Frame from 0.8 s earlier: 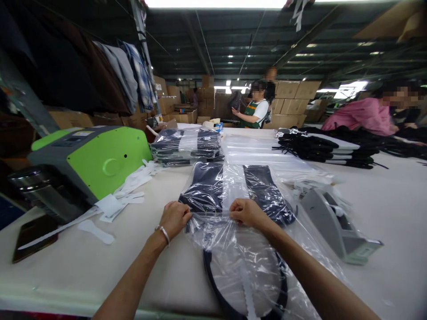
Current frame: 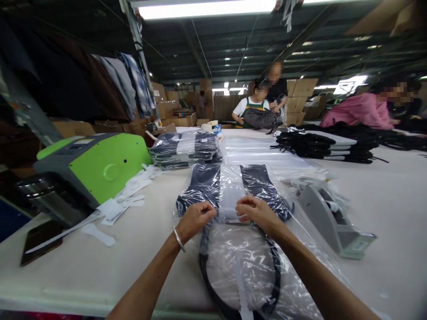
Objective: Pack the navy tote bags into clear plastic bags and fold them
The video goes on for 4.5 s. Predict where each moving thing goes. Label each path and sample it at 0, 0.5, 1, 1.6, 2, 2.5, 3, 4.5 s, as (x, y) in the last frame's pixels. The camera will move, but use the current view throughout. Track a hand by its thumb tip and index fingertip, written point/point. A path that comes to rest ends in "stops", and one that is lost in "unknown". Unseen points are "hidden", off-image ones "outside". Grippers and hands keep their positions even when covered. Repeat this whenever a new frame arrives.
left hand: (217, 211)/(214, 217) (203, 212)/(200, 217) (192, 208)/(185, 217) (180, 208)/(175, 213) (193, 202)/(190, 199) (223, 209)/(221, 208) stops
right hand: (236, 207)/(236, 206) (222, 208)/(222, 212) (231, 206)/(230, 209) (235, 209)/(234, 210) (235, 209)/(235, 211) (237, 211)/(236, 209) (367, 205)/(368, 207) (373, 246)/(376, 247)

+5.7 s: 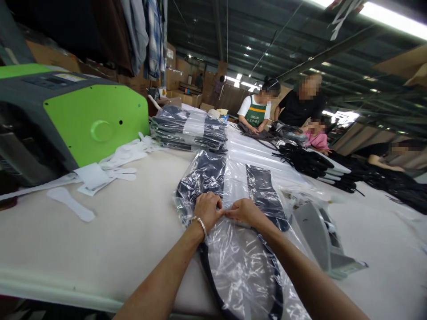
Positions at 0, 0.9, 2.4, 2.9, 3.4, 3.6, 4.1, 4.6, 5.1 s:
navy tote bag in clear plastic bag: (234, 222) (233, 219) (236, 219) (219, 211) (228, 224) (229, 231) (234, 236) (231, 230) (232, 229)
left hand: (223, 210)/(220, 207) (223, 208)/(221, 209) (197, 189)/(187, 190) (188, 170)/(183, 168) (247, 266)/(258, 246) (247, 299)/(257, 272) outside outside (245, 314)/(226, 262)
right hand: (227, 213)/(233, 218) (231, 210)/(243, 191) (285, 216)/(285, 218) (275, 228)/(271, 226) (290, 304)/(289, 313) outside outside (317, 307)/(316, 260) (271, 241)/(270, 251)

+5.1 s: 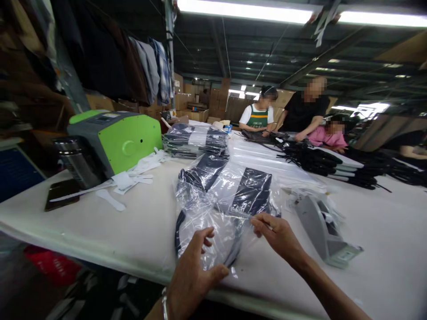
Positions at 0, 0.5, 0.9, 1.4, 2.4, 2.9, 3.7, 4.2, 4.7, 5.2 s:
left hand: (226, 264)/(215, 233) (247, 224)/(249, 230) (255, 243)/(253, 230) (245, 226)/(243, 236) (219, 202)/(217, 204) (215, 199)/(216, 201) (214, 201)/(215, 203) stops
right hand: (252, 219)/(254, 229) (257, 239)/(255, 235) (268, 234)/(263, 236) (272, 232)/(268, 233) (264, 222)/(268, 229) (268, 221)/(270, 228) (355, 232)/(355, 232) (352, 235)/(342, 238) (349, 231)/(345, 238) (375, 253)/(381, 264)

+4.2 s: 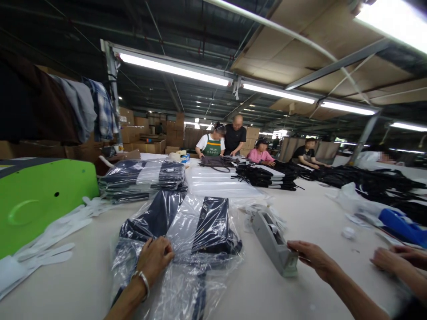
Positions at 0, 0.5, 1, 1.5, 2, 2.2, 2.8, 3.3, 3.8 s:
navy tote bag in clear plastic bag: (177, 251) (179, 254) (176, 253) (179, 260) (177, 259) (177, 256) (177, 258) (176, 254) (175, 253)
right hand: (290, 241)/(287, 246) (287, 239)/(287, 246) (305, 253)/(311, 262) (290, 270)/(295, 278) (172, 269)/(177, 265) (177, 259)/(178, 252) (182, 244)/(185, 219) (274, 224)/(276, 228) (288, 235)/(293, 241)

